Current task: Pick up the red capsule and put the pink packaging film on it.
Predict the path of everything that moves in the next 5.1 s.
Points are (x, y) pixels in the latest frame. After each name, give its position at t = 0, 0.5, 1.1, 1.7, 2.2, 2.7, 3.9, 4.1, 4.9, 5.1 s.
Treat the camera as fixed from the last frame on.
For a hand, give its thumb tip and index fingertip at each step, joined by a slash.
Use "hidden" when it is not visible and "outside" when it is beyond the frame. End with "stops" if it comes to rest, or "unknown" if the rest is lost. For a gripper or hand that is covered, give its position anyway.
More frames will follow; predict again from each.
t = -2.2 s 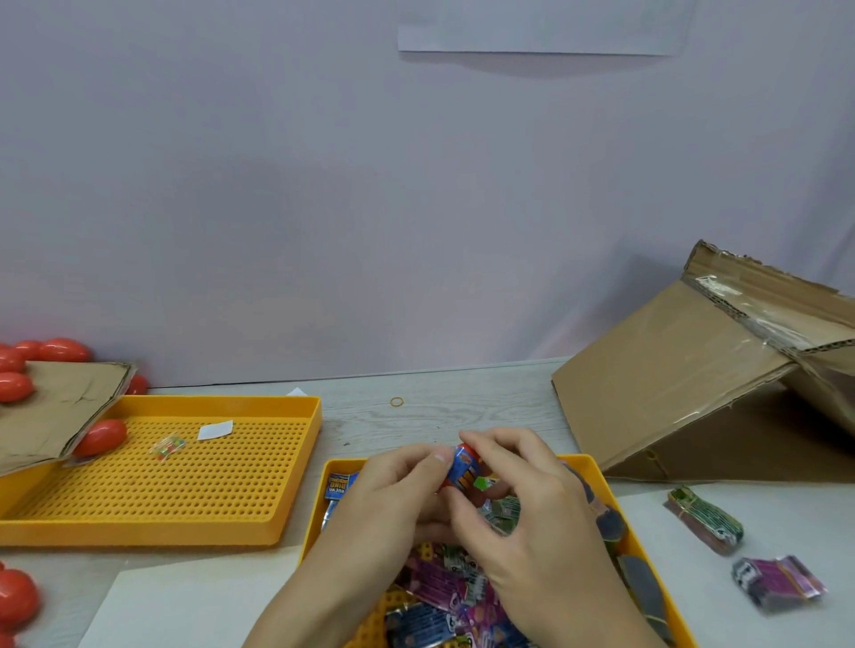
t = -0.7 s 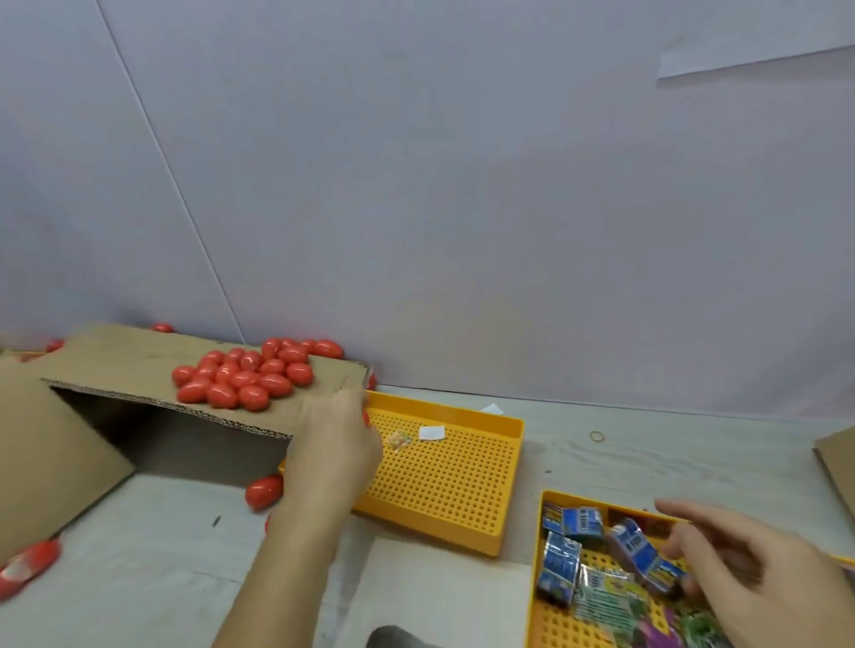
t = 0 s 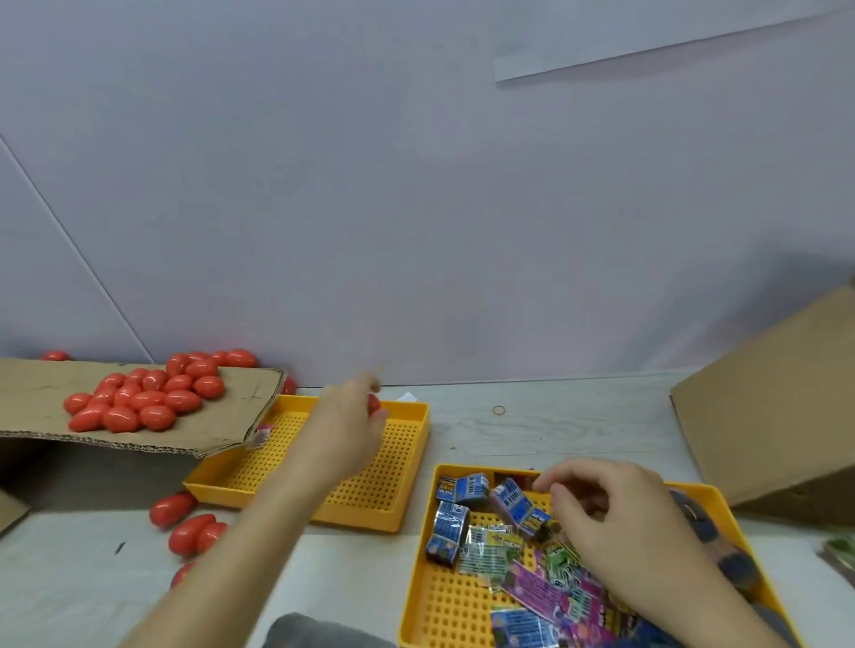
red capsule: (373, 405) (457, 460) (458, 462) (514, 494) (495, 480) (512, 483) (524, 474) (552, 476) (539, 480) (553, 480)
pink packaging film: (534, 591) (534, 591) (524, 559) (574, 487) (568, 490) (559, 476) (599, 471) (600, 464) (595, 460) (589, 465)
left hand: (385, 400)/(385, 391) (486, 425)/(496, 456) (444, 410)/(478, 454) (584, 499)/(561, 508) (564, 497)/(552, 512) (584, 503)/(553, 498) (556, 473)/(540, 468) (559, 457)/(572, 462) (576, 495)/(551, 462) (586, 513)/(565, 467)
right hand: (547, 487)/(531, 499) (548, 534)/(552, 542) (502, 563)/(520, 570) (559, 508)/(571, 516) (570, 499)/(571, 492) (569, 496)/(588, 500) (604, 465)/(587, 493) (612, 462)/(589, 473) (609, 465)/(588, 466) (599, 468)/(581, 470)

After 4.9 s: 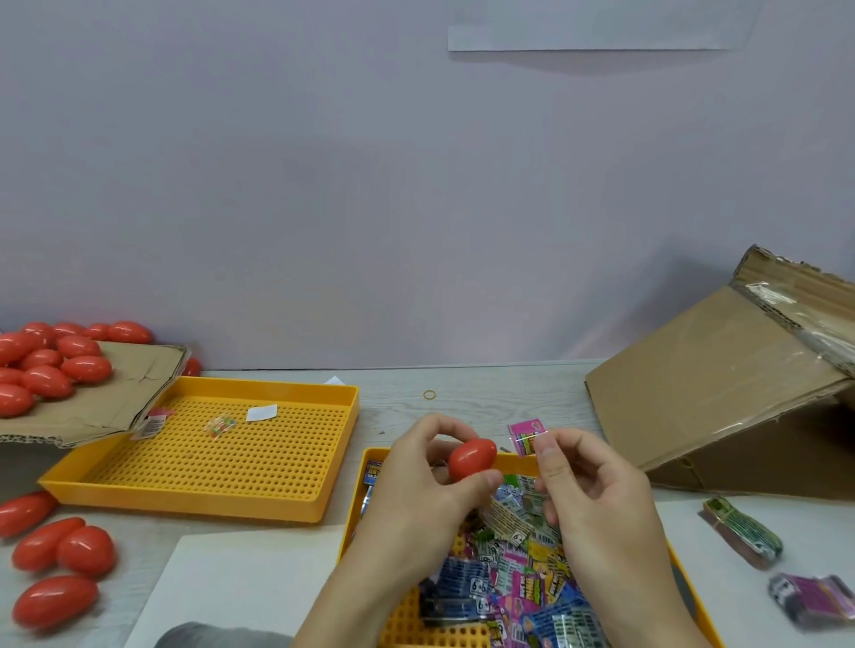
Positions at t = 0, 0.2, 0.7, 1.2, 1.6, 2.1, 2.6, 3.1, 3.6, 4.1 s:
red capsule: (472, 458) (485, 457) (491, 444) (491, 448) (506, 462) (500, 463) (501, 446) (496, 451) (506, 437) (516, 438)
pink packaging film: (526, 436) (520, 442) (515, 436) (510, 444) (520, 460) (512, 459) (514, 438) (495, 447) (506, 434) (516, 436)
left hand: (507, 471)/(485, 440) (516, 487)/(499, 443) (508, 461)/(494, 416) (515, 455)/(491, 412) (529, 485)/(512, 427) (530, 476)/(522, 439) (526, 460)/(518, 439) (520, 450)/(530, 468) (520, 435)/(541, 415) (522, 438)/(531, 417)
right hand: (543, 437)/(522, 440) (534, 441)/(515, 444) (530, 445)/(519, 448) (514, 453)/(516, 448) (524, 444)/(520, 453) (519, 448)/(509, 452) (482, 479)/(513, 435) (482, 488)/(501, 430) (487, 468)/(506, 416) (497, 464)/(513, 413)

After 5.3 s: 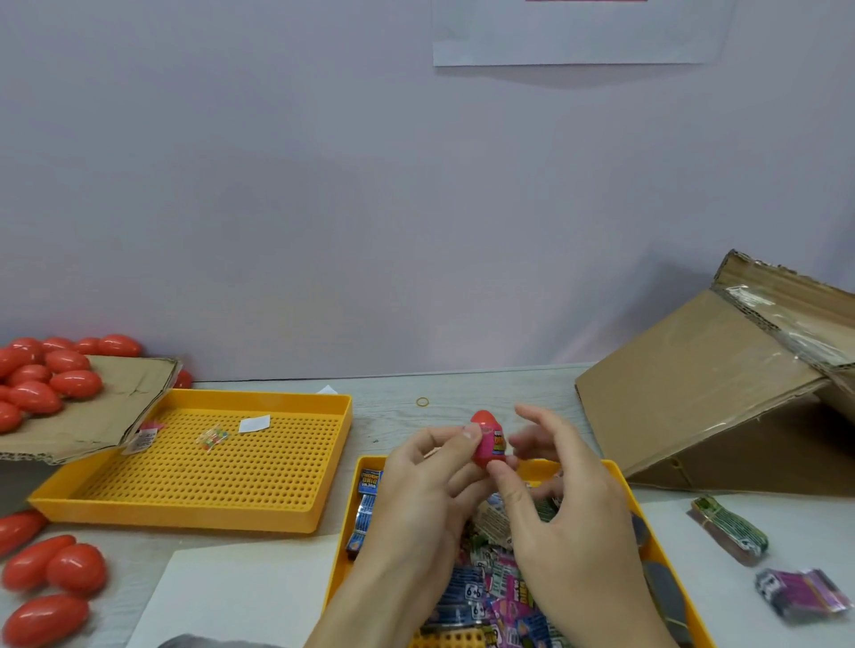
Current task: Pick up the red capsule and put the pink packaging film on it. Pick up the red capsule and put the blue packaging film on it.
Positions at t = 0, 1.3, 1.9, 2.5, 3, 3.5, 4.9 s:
red capsule: hidden hidden hidden (320, 392) (355, 434) (380, 438) (389, 465)
blue packaging film: (457, 596) (457, 596) (457, 596) (457, 596) (438, 594) (435, 523) (438, 448)

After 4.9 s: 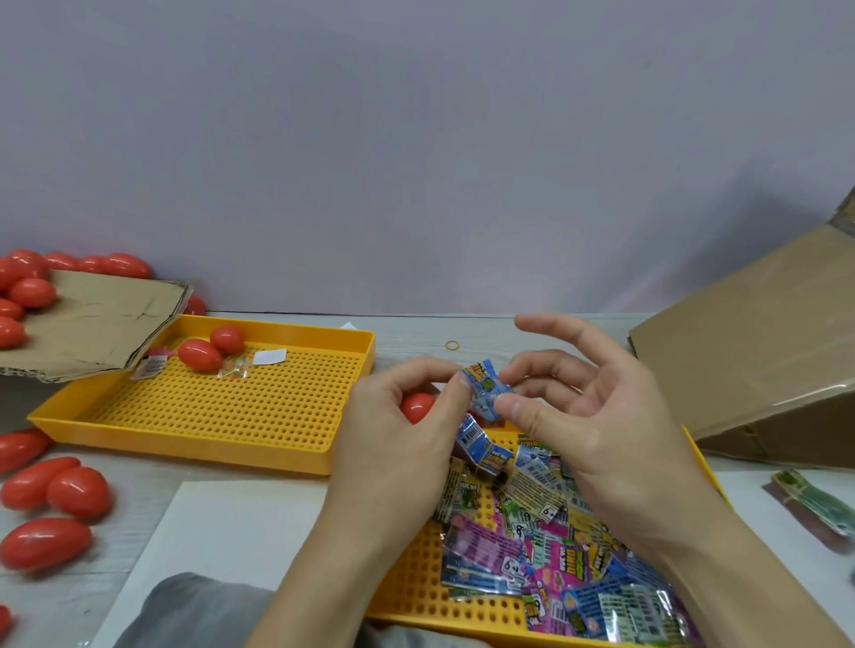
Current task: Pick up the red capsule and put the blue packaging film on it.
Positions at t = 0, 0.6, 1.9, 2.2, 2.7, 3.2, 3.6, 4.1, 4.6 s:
red capsule: (419, 408) (445, 419) (449, 398) (447, 385) (481, 391) (481, 403) (474, 389) (487, 400) (486, 398)
blue packaging film: (484, 390) (499, 388) (561, 354) (561, 356) (527, 360) (505, 381) (496, 379) (514, 389) (510, 378)
left hand: (470, 373)/(488, 389) (503, 379)/(513, 395) (476, 389)/(477, 366) (486, 374)/(468, 356) (482, 374)/(469, 374) (487, 375)/(489, 389) (493, 380)/(487, 369) (529, 418)/(510, 380) (541, 418)/(501, 375)
right hand: (498, 408)/(512, 314) (514, 369)/(506, 326) (569, 337)/(566, 347) (570, 337)/(568, 347) (533, 354)/(532, 362) (512, 374)/(506, 383) (501, 389)/(496, 390) (530, 367)/(508, 363) (523, 372)/(509, 353)

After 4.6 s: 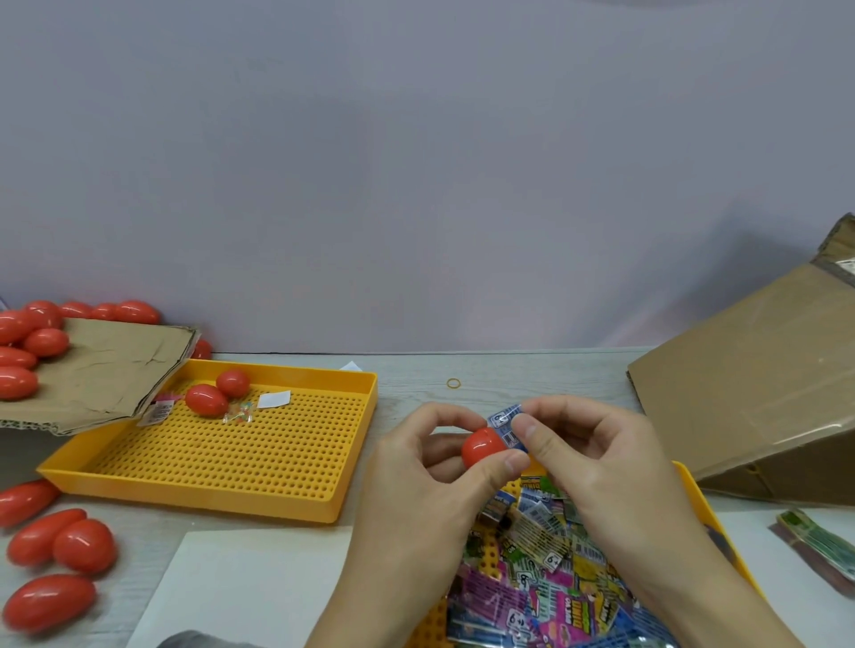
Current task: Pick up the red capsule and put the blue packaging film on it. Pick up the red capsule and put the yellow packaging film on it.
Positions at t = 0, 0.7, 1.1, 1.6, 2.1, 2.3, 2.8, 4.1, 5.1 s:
red capsule: (485, 448) (482, 446) (470, 432) (473, 430) (477, 436) (478, 442) (467, 423) hidden hidden
blue packaging film: (508, 428) (498, 432) (486, 415) (470, 429) (479, 435) (480, 439) (472, 419) hidden hidden
red capsule: (206, 401) (206, 401) (206, 401) (206, 401) (206, 401) (206, 401) (206, 401) hidden (453, 435)
yellow packaging film: (536, 541) (536, 541) (536, 541) (536, 541) (536, 541) (536, 541) (536, 541) (536, 541) (516, 536)
left hand: (539, 469)/(500, 422) (517, 453)/(519, 421) (495, 435)/(491, 408) (487, 414)/(505, 413) (467, 409)/(509, 432) (470, 422)/(513, 437) (467, 415)/(479, 418) (230, 388)/(213, 384) (433, 394)/(466, 399)
right hand: (521, 422)/(506, 402) (501, 425)/(494, 421) (456, 460)/(479, 406) (467, 455)/(467, 410) (447, 466)/(456, 397) (457, 469)/(451, 403) (448, 464)/(463, 398) (562, 460)/(545, 445) (482, 534)/(494, 539)

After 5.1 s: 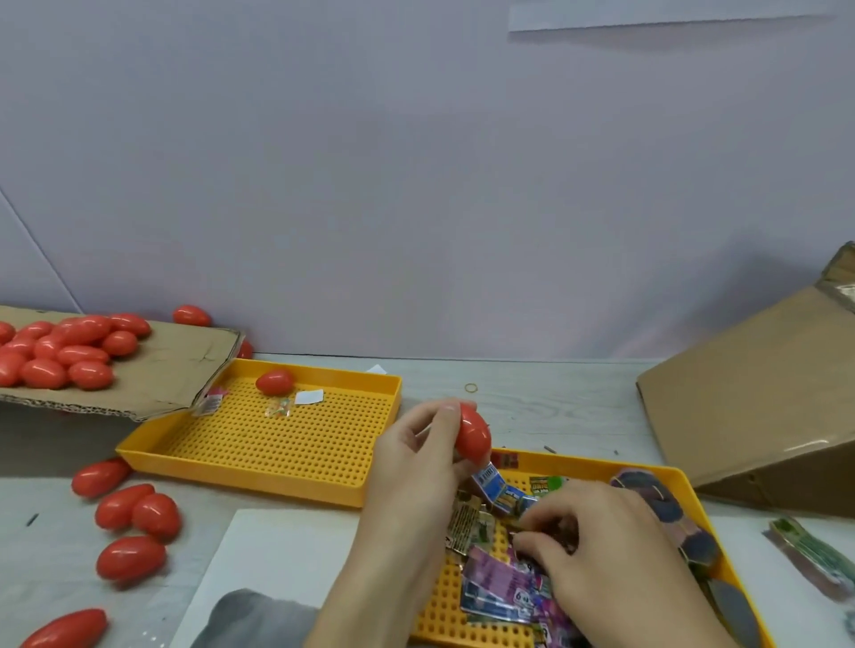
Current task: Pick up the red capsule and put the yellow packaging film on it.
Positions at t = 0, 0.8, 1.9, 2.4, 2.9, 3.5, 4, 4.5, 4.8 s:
red capsule: (470, 434) (485, 474) (476, 467) (486, 471) (482, 466) stops
yellow packaging film: (524, 525) (542, 479) (529, 451) (544, 457) (543, 466) (540, 459) (536, 457) (534, 449) (558, 457)
left hand: (454, 398)/(483, 404) (543, 442)/(549, 480) (518, 428)/(497, 486) (532, 447)/(526, 465) (555, 463)/(547, 466) (544, 455)/(536, 451) (542, 446)/(537, 442) (538, 438)/(538, 440) (538, 438)/(540, 442)
right hand: (493, 522)/(504, 528) (552, 465)/(533, 462) (522, 474)/(532, 487) (543, 473)/(545, 504) (550, 482)/(541, 512) (548, 469)/(541, 504) (550, 458)/(529, 460) (555, 458)/(537, 456) (568, 446)/(559, 463)

